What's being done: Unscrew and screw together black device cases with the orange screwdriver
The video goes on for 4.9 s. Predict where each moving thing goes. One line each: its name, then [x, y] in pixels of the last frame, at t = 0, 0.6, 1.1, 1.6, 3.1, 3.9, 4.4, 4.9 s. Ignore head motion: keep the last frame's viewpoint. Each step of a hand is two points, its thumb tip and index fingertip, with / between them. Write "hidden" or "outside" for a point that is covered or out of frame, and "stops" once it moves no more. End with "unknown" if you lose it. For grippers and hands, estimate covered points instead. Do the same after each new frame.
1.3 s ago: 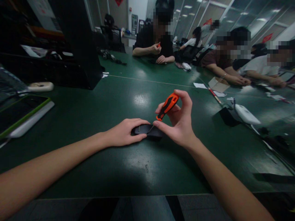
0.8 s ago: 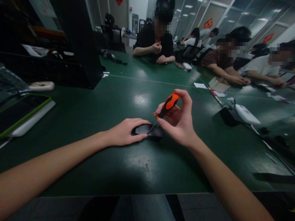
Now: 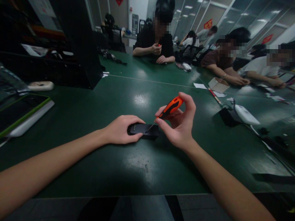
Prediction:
orange and black screwdriver: [167, 112] [179, 107] [181, 105] [173, 109] [158, 122] [153, 121] stops
right hand: [157, 120]/[178, 93] [170, 108]/[191, 91] [175, 103]/[193, 91] [170, 106]/[184, 97] [155, 113]/[164, 123] [152, 117]/[158, 125] [149, 119]/[154, 128] [150, 120]/[156, 127]

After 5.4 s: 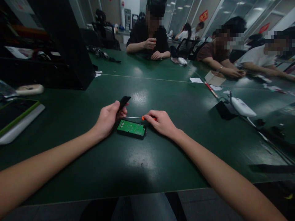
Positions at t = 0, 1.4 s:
orange and black screwdriver: [147, 118] [132, 118]
left hand: [120, 100]/[128, 105] [129, 111]/[128, 100]
right hand: [144, 116]/[147, 121] [130, 139]/[125, 124]

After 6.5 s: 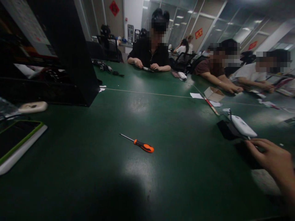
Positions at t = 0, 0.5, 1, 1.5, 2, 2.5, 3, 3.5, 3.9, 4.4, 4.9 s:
orange and black screwdriver: [140, 144] [140, 144] [140, 144] [140, 144] [156, 120] [163, 122] [165, 124] [164, 126] [164, 127] [162, 124] [160, 121]
black case with green circuit board: [228, 129] [230, 130] [182, 125] [135, 160] [142, 144] stops
flat black case lid: hidden [232, 127] [184, 122] [136, 157] [142, 142] stops
right hand: [247, 144]/[248, 144] [234, 135]/[240, 136] [187, 132]/[188, 125] [142, 175]/[138, 154] [156, 122]/[156, 119] [161, 118]/[162, 116] [165, 118]/[165, 119] [166, 119]/[166, 121] [166, 121]/[166, 123] [160, 120]/[160, 116] [159, 123]/[152, 105]

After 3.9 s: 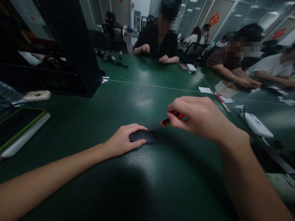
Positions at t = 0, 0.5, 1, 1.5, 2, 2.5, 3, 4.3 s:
orange and black screwdriver: [168, 120] [166, 116] [164, 113] [158, 111] [158, 112] [159, 112] [156, 111] [144, 120]
right hand: [170, 114]/[170, 116] [163, 113]/[164, 108] [162, 115]/[155, 95] [152, 121]/[151, 97] [151, 123]/[153, 102] [156, 123]/[151, 92] [152, 124]/[151, 93] [141, 133]/[136, 106]

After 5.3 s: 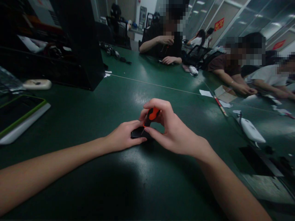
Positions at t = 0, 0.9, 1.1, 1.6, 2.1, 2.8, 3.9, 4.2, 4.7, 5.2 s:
orange and black screwdriver: [150, 118] [184, 119] [180, 119] [180, 120] [178, 121] [171, 124] [169, 129] [168, 131] [161, 132] [166, 131]
black case with green circuit board: [141, 135] [144, 135] [144, 136] [144, 136] [144, 137] [144, 137] [142, 134] [142, 133] [142, 133] [143, 141]
right hand: [148, 129]/[143, 107] [177, 116]/[195, 104] [174, 116]/[190, 106] [174, 116]/[191, 106] [173, 115]/[185, 108] [167, 117]/[174, 112] [163, 122]/[168, 126] [163, 123]/[168, 134] [159, 124]/[164, 134] [162, 125]/[167, 131]

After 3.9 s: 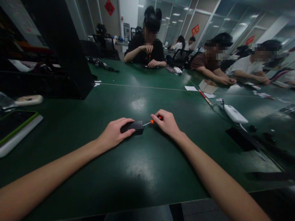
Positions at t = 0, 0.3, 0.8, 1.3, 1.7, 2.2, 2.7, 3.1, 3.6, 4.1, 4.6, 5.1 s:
orange and black screwdriver: [155, 120] [155, 122] [148, 124] [152, 122] [150, 123] [148, 124] [143, 127] [149, 117] [141, 126] stops
black case with green circuit board: [132, 130] [132, 129] [133, 129] [133, 135] [131, 135] [130, 136] [131, 136] [130, 134] [129, 135] [157, 107] [217, 111] [215, 113]
flat black case lid: [132, 125] [132, 125] [132, 125] [133, 131] [131, 132] [130, 132] [131, 132] [124, 111] [124, 111] [129, 118] [132, 122] [134, 130]
left hand: [135, 129]/[135, 122] [134, 129]/[135, 122] [134, 130]/[135, 121] [135, 136]/[138, 127] [128, 137]/[132, 128] [128, 138]/[132, 127] [128, 138]/[132, 127] [119, 111]/[125, 117] [119, 111]/[125, 114] [128, 120]/[129, 113] [128, 117]/[132, 117] [132, 125]/[137, 122]
right hand: [151, 116]/[157, 120] [151, 117]/[158, 127] [147, 118]/[154, 128] [150, 118]/[157, 125] [148, 120]/[154, 125] [146, 120]/[153, 128] [142, 121]/[148, 131] [148, 119]/[149, 119] [131, 141]/[133, 125] [160, 113]/[162, 101] [212, 109]/[220, 114] [139, 139]/[133, 129]

